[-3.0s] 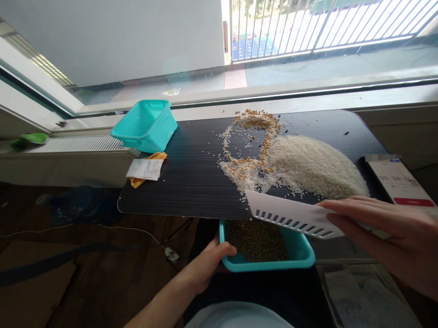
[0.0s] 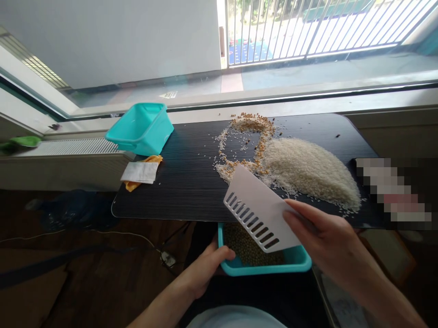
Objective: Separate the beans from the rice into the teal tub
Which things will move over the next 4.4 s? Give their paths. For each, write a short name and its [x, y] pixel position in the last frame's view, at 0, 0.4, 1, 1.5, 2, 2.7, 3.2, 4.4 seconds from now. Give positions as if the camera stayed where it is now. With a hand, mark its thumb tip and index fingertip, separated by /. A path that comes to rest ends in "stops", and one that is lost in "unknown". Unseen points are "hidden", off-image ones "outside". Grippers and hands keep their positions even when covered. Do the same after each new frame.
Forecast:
white slotted plastic scraper: [261, 210] [306, 190] [323, 171] [302, 164] [294, 170] [282, 179] [306, 200] [313, 221]
right hand: [286, 213]/[277, 206] [326, 198]/[323, 188] [352, 172]/[347, 163] [329, 162]/[323, 153] unknown

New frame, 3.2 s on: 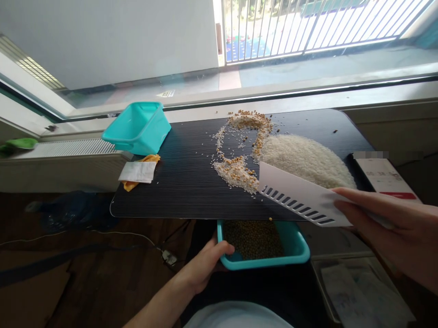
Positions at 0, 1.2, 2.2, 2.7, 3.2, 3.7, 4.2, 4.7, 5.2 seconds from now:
white slotted plastic scraper: [302, 196] [309, 216] [283, 201] [292, 213] [297, 185] [292, 179] [286, 183] [288, 195] [295, 194]
right hand: [344, 207]/[326, 189] [357, 222]/[339, 203] [321, 207]/[307, 196] [331, 220]/[314, 206] [324, 187]/[321, 180] [320, 181]/[312, 174] [319, 187]/[308, 176] [326, 204]/[311, 189] [332, 200]/[317, 187]

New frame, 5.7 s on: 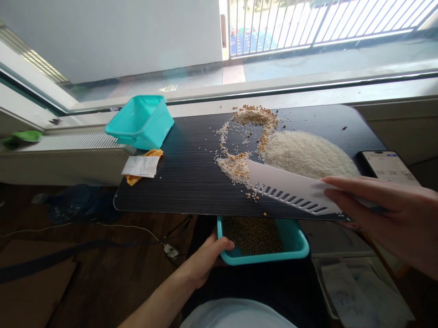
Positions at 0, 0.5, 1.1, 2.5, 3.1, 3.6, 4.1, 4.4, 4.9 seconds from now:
white slotted plastic scraper: [292, 190] [298, 204] [285, 203] [305, 177] [287, 179] [285, 178] [280, 184] [261, 194] [262, 193]
right hand: [331, 194]/[314, 181] [341, 211]/[332, 198] [324, 210]/[307, 198] [337, 181]/[335, 171] [320, 177]/[306, 173] [320, 181]/[306, 172] [314, 185]/[297, 174] [298, 199]/[281, 190] [291, 198]/[280, 194]

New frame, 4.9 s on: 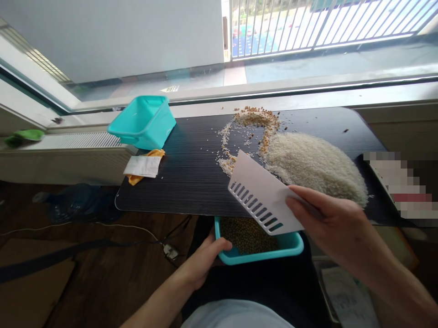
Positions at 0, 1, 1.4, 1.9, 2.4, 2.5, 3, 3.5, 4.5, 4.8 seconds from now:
white slotted plastic scraper: [264, 195] [289, 159] [285, 159] [290, 173] [293, 180] [293, 180] [286, 185] [288, 181] [293, 194] [271, 198]
right hand: [293, 200]/[282, 196] [313, 157]/[306, 151] [307, 155]/[300, 149] [322, 173]/[312, 168] [327, 183]/[314, 172] [325, 182]/[311, 172] [317, 183]/[306, 176] [324, 182]/[310, 172] [327, 196]/[313, 186] [306, 199]/[292, 190]

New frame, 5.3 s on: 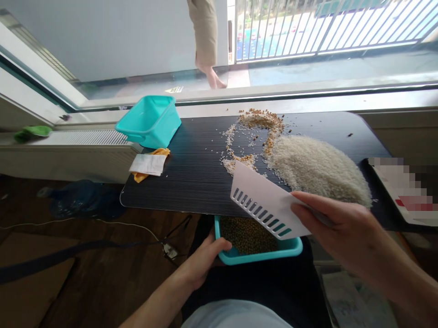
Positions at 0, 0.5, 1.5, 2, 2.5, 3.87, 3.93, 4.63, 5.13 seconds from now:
white slotted plastic scraper: [267, 201] [307, 175] [279, 181] [277, 191] [274, 198] [290, 193] [299, 187] [271, 180] [268, 183]
right hand: [298, 208]/[284, 199] [336, 180]/[332, 171] [313, 186]/[296, 175] [310, 197]/[295, 184] [311, 207]/[296, 195] [315, 197]/[313, 190] [327, 193]/[327, 184] [301, 183]/[288, 173] [297, 186]/[283, 175]

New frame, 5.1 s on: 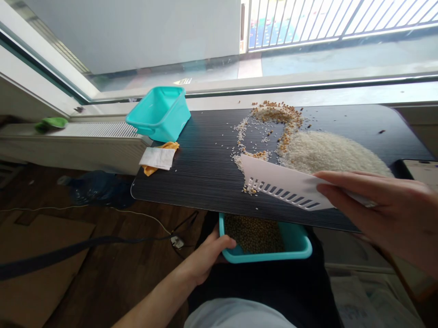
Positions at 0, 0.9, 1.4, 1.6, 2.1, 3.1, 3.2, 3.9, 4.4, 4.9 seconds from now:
white slotted plastic scraper: [285, 183] [283, 195] [280, 211] [260, 222] [305, 187] [294, 161] [293, 167] [301, 203] [311, 190] [291, 219]
right hand: [322, 188]/[304, 176] [327, 201]/[306, 189] [323, 226]/[303, 212] [300, 230]/[281, 219] [334, 196]/[332, 186] [324, 162]/[313, 154] [324, 167]/[311, 157] [349, 215]/[327, 197] [359, 201]/[338, 186] [336, 226]/[314, 212]

